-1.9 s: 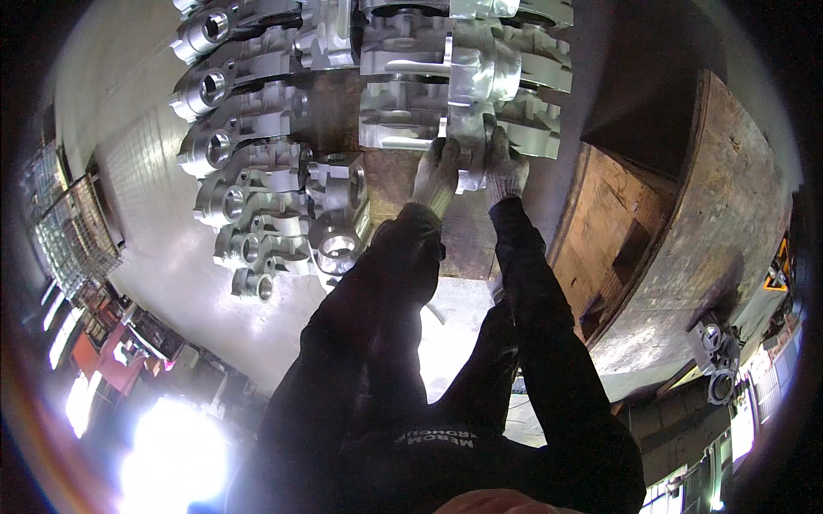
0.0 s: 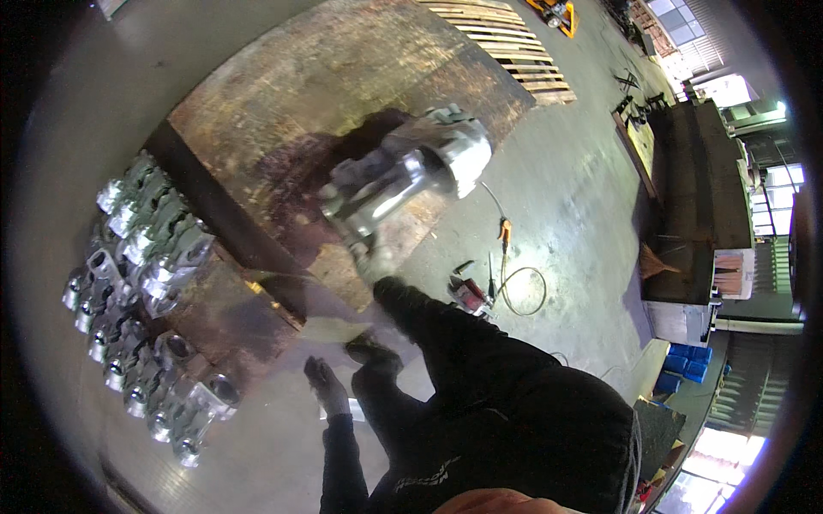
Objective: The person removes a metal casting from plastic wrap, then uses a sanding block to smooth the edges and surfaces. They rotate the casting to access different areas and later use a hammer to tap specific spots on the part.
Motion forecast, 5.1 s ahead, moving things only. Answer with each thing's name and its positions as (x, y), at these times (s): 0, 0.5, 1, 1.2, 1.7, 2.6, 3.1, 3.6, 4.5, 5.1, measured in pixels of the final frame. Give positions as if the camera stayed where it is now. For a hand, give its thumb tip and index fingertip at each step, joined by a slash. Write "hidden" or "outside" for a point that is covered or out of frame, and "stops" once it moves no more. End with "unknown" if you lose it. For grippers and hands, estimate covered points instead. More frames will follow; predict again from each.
silver metal casting: (405, 173) (381, 177) (382, 182) (378, 179) (396, 196) (406, 201) (350, 201) (333, 208) (407, 211) (413, 236)
ball-peen hammer: hidden hidden hidden (485, 303) (485, 303) (485, 303) (482, 305) (482, 302) (511, 312) (546, 259)
flat steel chisel bar: hidden hidden hidden hidden hidden hidden hidden hidden (500, 309) (529, 236)
left hand: (321, 367)/(313, 358) (309, 262)/(286, 248) (323, 253)/(294, 245) (312, 255)/(286, 249) (327, 276)/(318, 276) (340, 283)/(321, 284) (289, 287)/(272, 282) (274, 297)/(263, 300) (348, 287)/(320, 282) (351, 292)/(328, 316)
right hand: (376, 225)/(365, 218) (449, 227)/(442, 223) (501, 229)/(501, 222) (506, 263)/(503, 264) (481, 295)/(488, 289) (490, 259)/(489, 257) (487, 293)/(492, 296) (468, 305)/(479, 306) (505, 325)/(504, 323) (527, 264)/(528, 245)

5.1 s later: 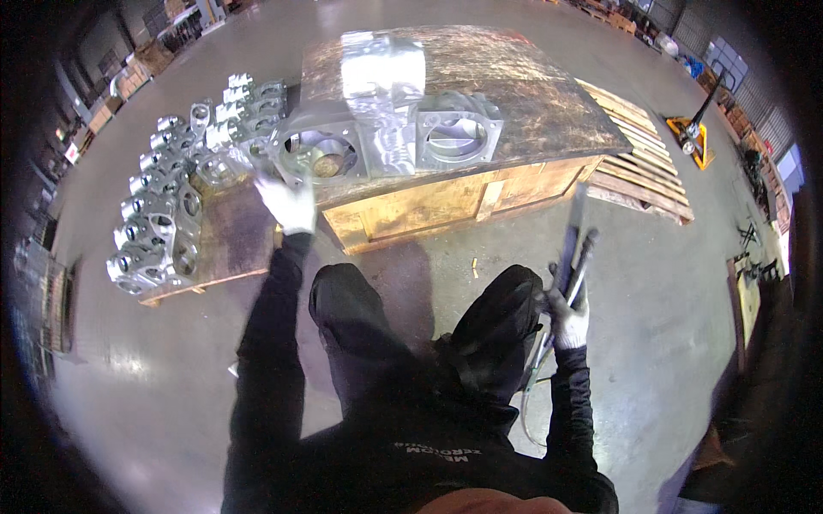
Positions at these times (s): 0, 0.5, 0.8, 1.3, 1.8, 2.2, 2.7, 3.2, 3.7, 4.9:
ball-peen hammer: (581, 263) (470, 201) (472, 208) (488, 216) (481, 351) (489, 343) (477, 321) (483, 350) (482, 329) (539, 248)
flat steel chisel bar: (570, 244) (439, 216) (433, 186) (434, 179) (441, 179) (440, 178) (438, 176) (436, 173) (435, 162) (476, 174)
left hand: (307, 170)/(266, 160) (442, 168)/(449, 166) (426, 161)/(441, 167) (429, 154)/(444, 167) (440, 145)/(454, 158) (442, 144)/(453, 157) (437, 140)/(449, 156) (438, 140)/(449, 153) (438, 128)/(447, 133) (468, 128)/(472, 138)
right hand: (555, 291)/(567, 267) (444, 244)/(455, 210) (445, 247)/(456, 216) (464, 255)/(472, 232) (493, 322)/(495, 307) (491, 316)/(486, 306) (485, 309)/(480, 285) (481, 321)/(479, 305) (485, 304)/(486, 293) (507, 254)/(506, 264)

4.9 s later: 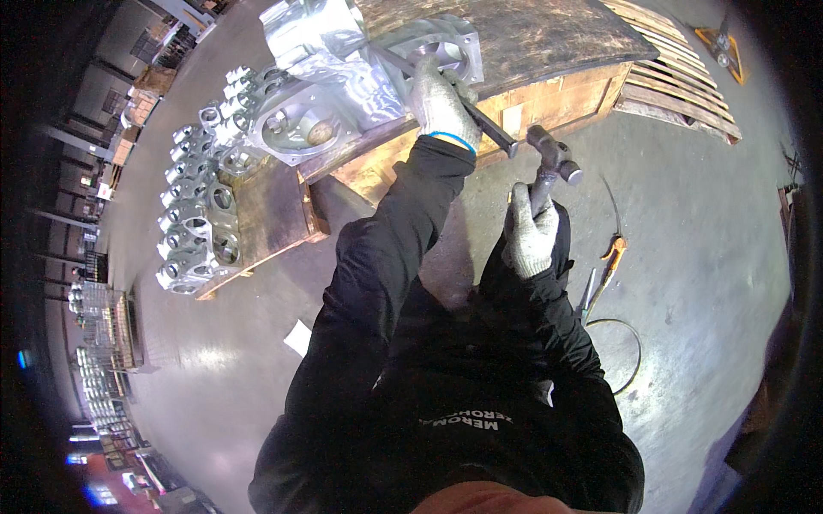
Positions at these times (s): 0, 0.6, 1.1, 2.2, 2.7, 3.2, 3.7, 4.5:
silver metal casting: (360, 80) (360, 80) (360, 80) (360, 80) (360, 80) (312, 81) (355, 82) (333, 97)
ball-peen hammer: (545, 177) (537, 176) (619, 210) (561, 209) (513, 164) (497, 212) (491, 216) (439, 173)
flat steel chisel bar: (457, 103) (456, 82) (465, 91) (435, 77) (436, 136) (434, 158) (419, 196) (381, 166)
left hand: (432, 56)/(440, 65) (439, 41)/(447, 41) (433, 50)/(443, 55) (433, 38)/(442, 34) (429, 99)/(451, 119) (215, 156)/(233, 146) (253, 129)/(266, 124) (365, 155)/(402, 146)
right hand: (515, 187)/(516, 199) (504, 179)/(503, 207) (574, 185)/(568, 204) (517, 196)/(514, 215) (465, 184)/(457, 193) (468, 220)/(472, 219) (457, 237)/(459, 247) (406, 193)/(407, 202)

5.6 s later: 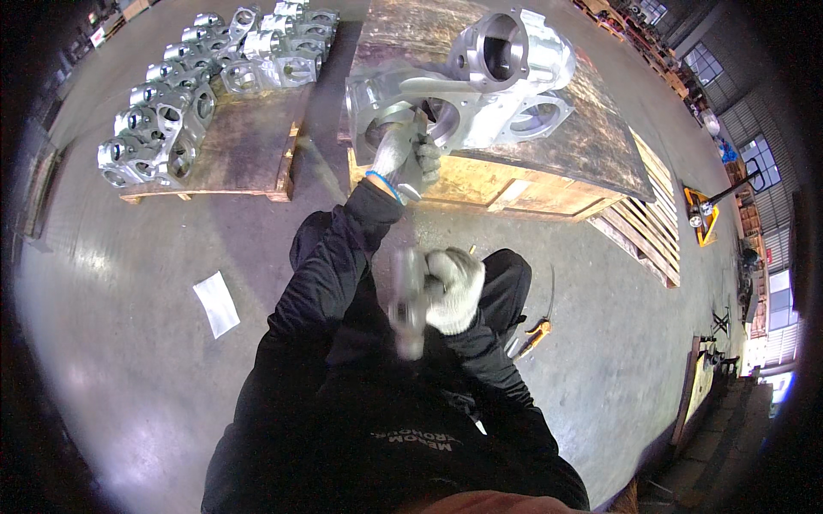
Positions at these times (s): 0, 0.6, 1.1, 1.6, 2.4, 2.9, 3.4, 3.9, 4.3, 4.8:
ball-peen hammer: (411, 298) (380, 318) (396, 239) (379, 334) (398, 261) (394, 298) (378, 317) (391, 232) (393, 254) (399, 272)
flat steel chisel bar: (414, 157) (408, 156) (406, 153) (407, 157) (404, 154) (401, 157) (398, 156) stops
left hand: (418, 115)/(424, 133) (415, 123)/(422, 120) (416, 127)/(419, 144) (415, 132)/(417, 146) (414, 123)/(414, 146) (411, 128)/(414, 145) (408, 129)/(414, 144) (406, 127)/(409, 145) stops
right hand: (410, 276)/(417, 267) (385, 294)/(393, 283) (407, 256)/(417, 245) (395, 284)/(401, 280) (417, 261)/(419, 247) (406, 279)/(409, 267) (392, 286)/(391, 274) (410, 244)/(416, 234) (404, 242)/(406, 231) (399, 258)/(397, 235)

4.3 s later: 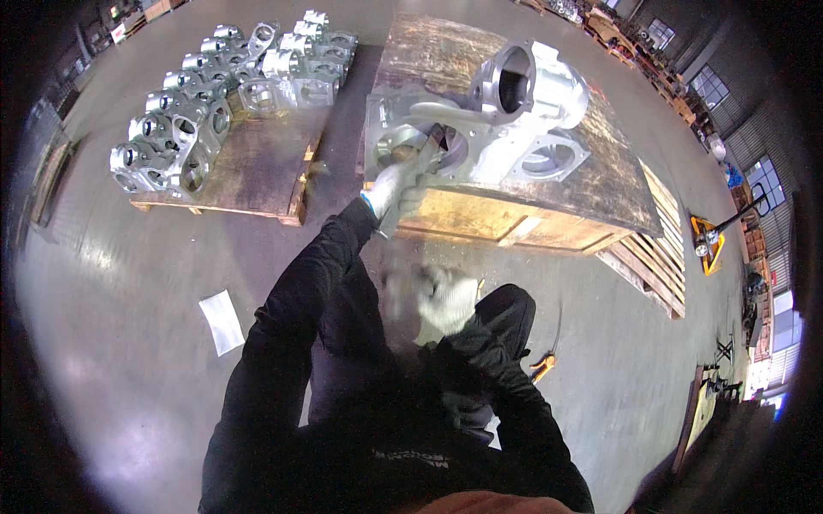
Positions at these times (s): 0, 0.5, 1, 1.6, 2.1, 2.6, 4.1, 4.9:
silver metal casting: (481, 123) (481, 123) (481, 123) (486, 140) stops
ball-peen hammer: (406, 293) (411, 311) (483, 240) (500, 276) (495, 275) (490, 274) (513, 403) (502, 380)
flat steel chisel bar: (410, 184) (412, 188) (442, 208) (462, 234) (457, 233) (454, 229) (471, 222) (475, 229)
left hand: (418, 159)/(421, 181) (423, 162)/(424, 185) (376, 165)/(346, 167) (406, 168)/(373, 155) (451, 214)/(464, 237) (463, 209)/(464, 204) (473, 191)/(478, 193) (479, 198)/(480, 201)
right hand: (418, 282)/(420, 271) (412, 297)/(411, 274) (447, 249)/(434, 264) (465, 282)/(450, 285) (461, 281)/(447, 286) (465, 289)/(452, 293) (491, 359)/(508, 351) (488, 357)/(503, 344)

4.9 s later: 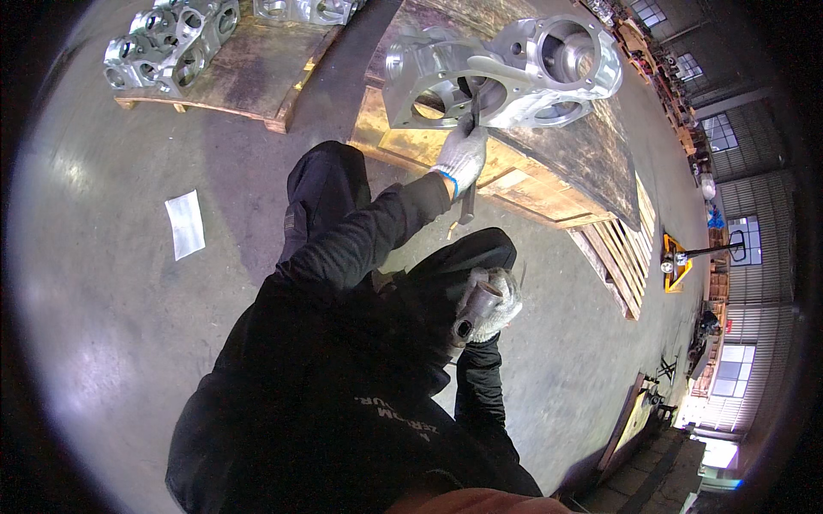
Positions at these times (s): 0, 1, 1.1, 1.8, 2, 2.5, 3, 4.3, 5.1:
ball-peen hammer: (473, 312) (471, 307) (470, 307) (455, 346) (475, 245) (460, 337) (489, 245) (466, 286) (462, 215)
flat steel chisel bar: (472, 157) (468, 157) (468, 158) (466, 149) (465, 147) (471, 146) (481, 146) (461, 135) (463, 123)
left hand: (483, 128)/(483, 132) (481, 127)/(480, 133) (480, 127)/(479, 133) (483, 124)/(482, 130) (477, 134)/(475, 129) (479, 120)/(482, 126) (482, 118)/(489, 114) (473, 118)/(469, 119) (473, 113)/(473, 115)
right hand: (462, 286)/(480, 275) (464, 282)/(482, 272) (464, 281)/(482, 269) (454, 296)/(474, 285) (464, 257)/(475, 259) (460, 273)/(471, 266) (467, 260)/(479, 256) (446, 256)/(454, 250) (448, 234)/(456, 236)

